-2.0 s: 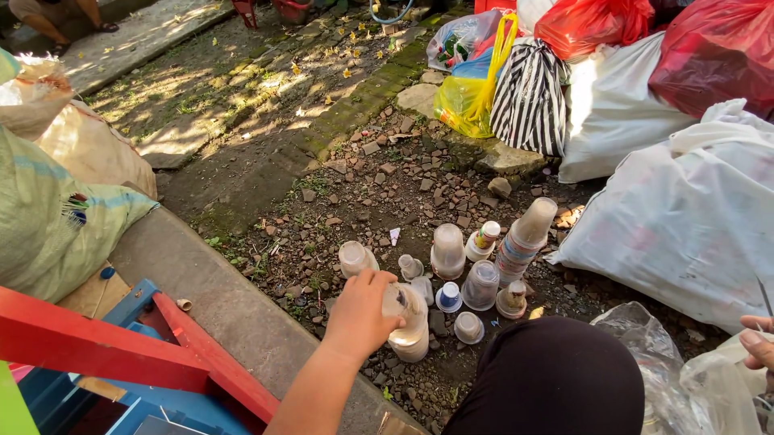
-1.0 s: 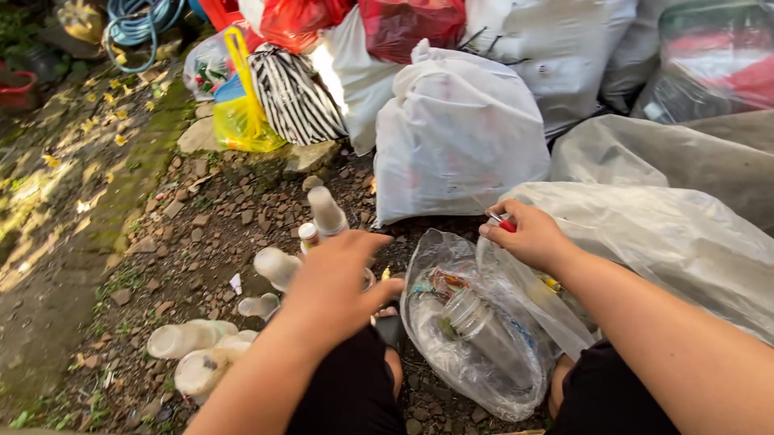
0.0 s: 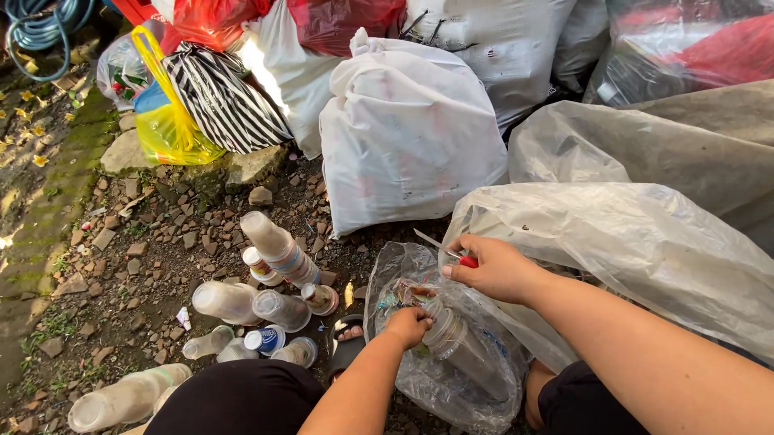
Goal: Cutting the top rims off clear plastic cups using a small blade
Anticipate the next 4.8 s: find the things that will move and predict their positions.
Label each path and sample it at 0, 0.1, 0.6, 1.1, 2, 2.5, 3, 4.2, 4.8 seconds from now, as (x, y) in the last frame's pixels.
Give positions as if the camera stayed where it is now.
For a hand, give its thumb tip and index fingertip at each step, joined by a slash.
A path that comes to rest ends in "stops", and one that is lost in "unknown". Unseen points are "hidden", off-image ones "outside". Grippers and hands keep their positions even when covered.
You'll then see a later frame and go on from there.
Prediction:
short stack of clear plastic cups: (450, 336) (450, 336) (450, 336) (450, 336) (463, 349) (464, 350) (469, 352) (469, 365) (468, 363)
left hand: (428, 323)/(428, 322) (430, 324)/(430, 324) (434, 332)/(431, 330) (443, 334)/(439, 333) (449, 340)/(445, 337) (451, 341)/(444, 337) (458, 344)/(457, 339) (467, 365)/(437, 334) (465, 362)/(440, 323)

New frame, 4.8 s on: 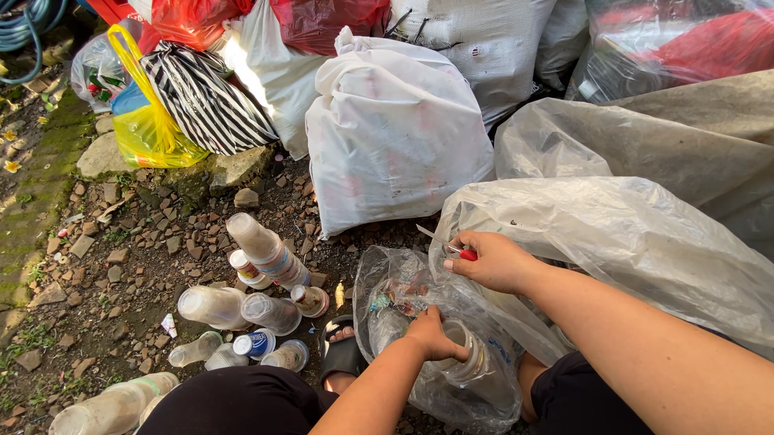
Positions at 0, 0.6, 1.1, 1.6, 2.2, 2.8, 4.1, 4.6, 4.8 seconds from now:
red-handled knife: (466, 254) (466, 254) (466, 255) (469, 254) (473, 248) (515, 274) (525, 250) (517, 252) (518, 248)
short stack of clear plastic cups: (468, 356) (470, 361) (465, 361) (454, 350) (423, 304) (435, 249) (463, 228) (451, 235) (452, 234)
clear plastic cup: hidden hidden hidden hidden (385, 297) (383, 265) (395, 325) stops
left hand: (463, 356)/(436, 318) (461, 358)/(439, 323) (461, 351)/(444, 319) (461, 336)/(436, 307) (399, 273)/(384, 264) (373, 246)/(386, 251) (433, 292)/(396, 203) (426, 285)/(403, 208) (425, 282)/(399, 212)
right hand: (452, 266)/(454, 254) (453, 267)/(456, 254) (453, 268)/(455, 256) (456, 266)/(457, 257) (455, 261)/(456, 252) (466, 222)/(474, 237) (506, 203)/(488, 227) (494, 212)/(484, 232) (496, 210)/(483, 225)

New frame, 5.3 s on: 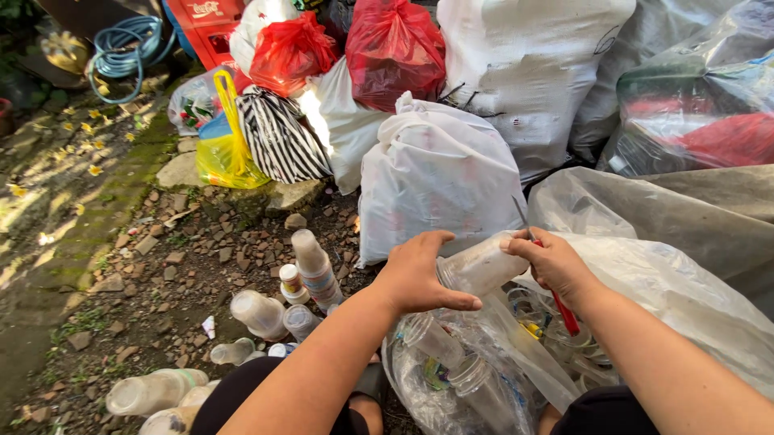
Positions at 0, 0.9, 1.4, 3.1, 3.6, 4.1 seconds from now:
red-handled knife: (549, 275) (522, 239) (512, 225) (517, 260) (536, 257) (537, 265)
short stack of clear plastic cups: (481, 267) (92, 332) (193, 400) stops
left hand: (474, 306)/(449, 239) (142, 355)/(110, 308) (233, 407)/(180, 389) unknown

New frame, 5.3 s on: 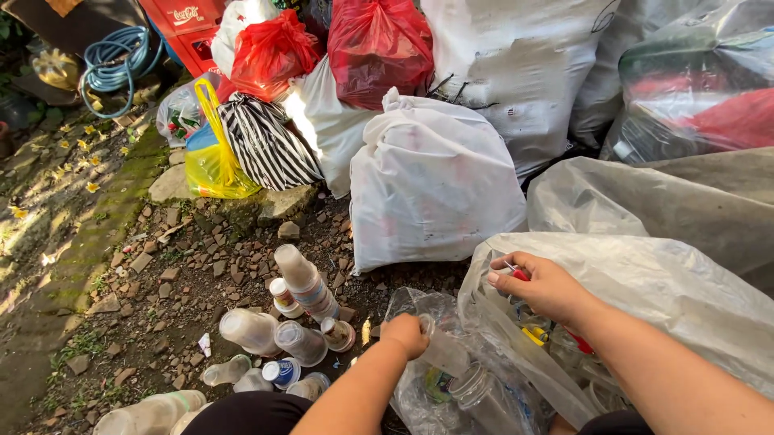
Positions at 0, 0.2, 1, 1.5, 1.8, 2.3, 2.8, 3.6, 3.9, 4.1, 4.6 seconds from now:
red-handled knife: (528, 284) (525, 278) (503, 284) (490, 285) (494, 320) (463, 312) (460, 311) (458, 305) (459, 304) (460, 301) (471, 304)
clear plastic cup: (441, 348) (446, 314) (446, 299) (430, 300) (407, 267) (398, 255) (397, 260) (396, 260) (399, 264) (403, 265) (405, 267)
left hand: (425, 336)/(419, 339) (431, 311)/(425, 309) (434, 346)/(427, 255) (429, 350)/(427, 255) (428, 305)/(392, 226) (426, 291)/(378, 220) (422, 291)/(375, 229) (424, 285)/(372, 234) (431, 291)/(379, 238) (433, 293)/(380, 237) (434, 298)/(388, 239)
right hand: (494, 280)/(493, 268) (492, 280)/(494, 272) (476, 288)/(472, 281) (456, 288)/(453, 279) (467, 282)/(454, 269) (452, 306)/(440, 273) (449, 305)/(438, 274) (447, 301)/(437, 272) (450, 298)/(441, 270) (452, 296)/(441, 268) (459, 294)/(446, 269)

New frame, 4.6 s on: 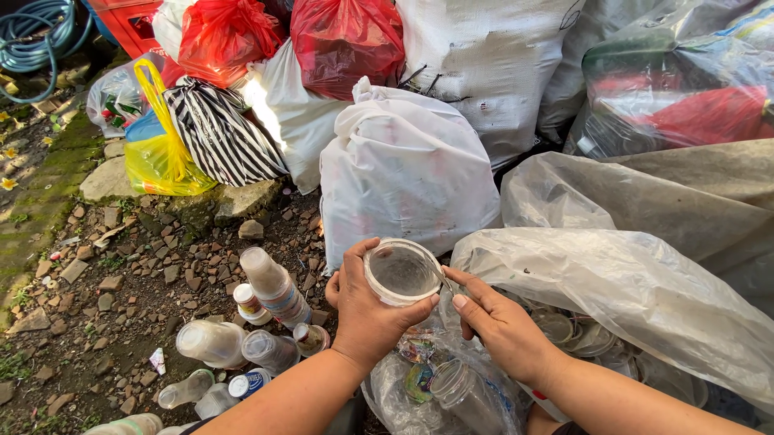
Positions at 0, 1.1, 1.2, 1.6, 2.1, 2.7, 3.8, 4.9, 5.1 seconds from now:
red-handled knife: (472, 308) (485, 312) (485, 315) (502, 312) (505, 334) (487, 335) (465, 308) (471, 306) (472, 307)
clear plastic cup: (403, 273) (406, 286) (407, 286) (432, 318) (435, 283) (405, 277) (403, 292) (406, 295) (409, 296)
left hand: (435, 305)/(382, 243) (418, 330)/(398, 252) (416, 328)/(393, 252) (424, 360)/(422, 273) (442, 342)/(412, 253) (428, 314)/(389, 247) (417, 296)/(387, 251) (420, 305)/(391, 253) (423, 307)/(396, 254)
right hand: (461, 299)/(443, 272) (465, 302)/(442, 281) (466, 299)/(445, 278) (467, 314)/(458, 303) (472, 296)/(469, 300) (464, 299)/(446, 287) (458, 303)/(442, 272) (461, 296)/(443, 271) (463, 295)/(442, 269)

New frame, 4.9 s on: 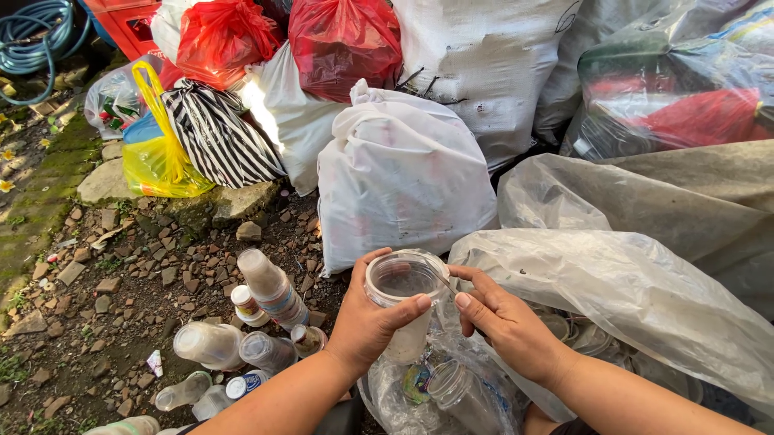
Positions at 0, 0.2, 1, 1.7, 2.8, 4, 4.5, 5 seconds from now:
red-handled knife: (472, 307) (473, 308) (475, 307) (479, 314) (491, 320) (474, 308) stops
clear plastic cup: (406, 296) (410, 297) (411, 297) (410, 303) (414, 318) (406, 282) stops
left hand: (421, 306)/(391, 254) (424, 308)/(397, 255) (424, 317)/(404, 255) (413, 325)/(410, 257) (404, 328)/(418, 274) (428, 318)/(396, 257) (434, 329)/(402, 261) (431, 324)/(401, 260)

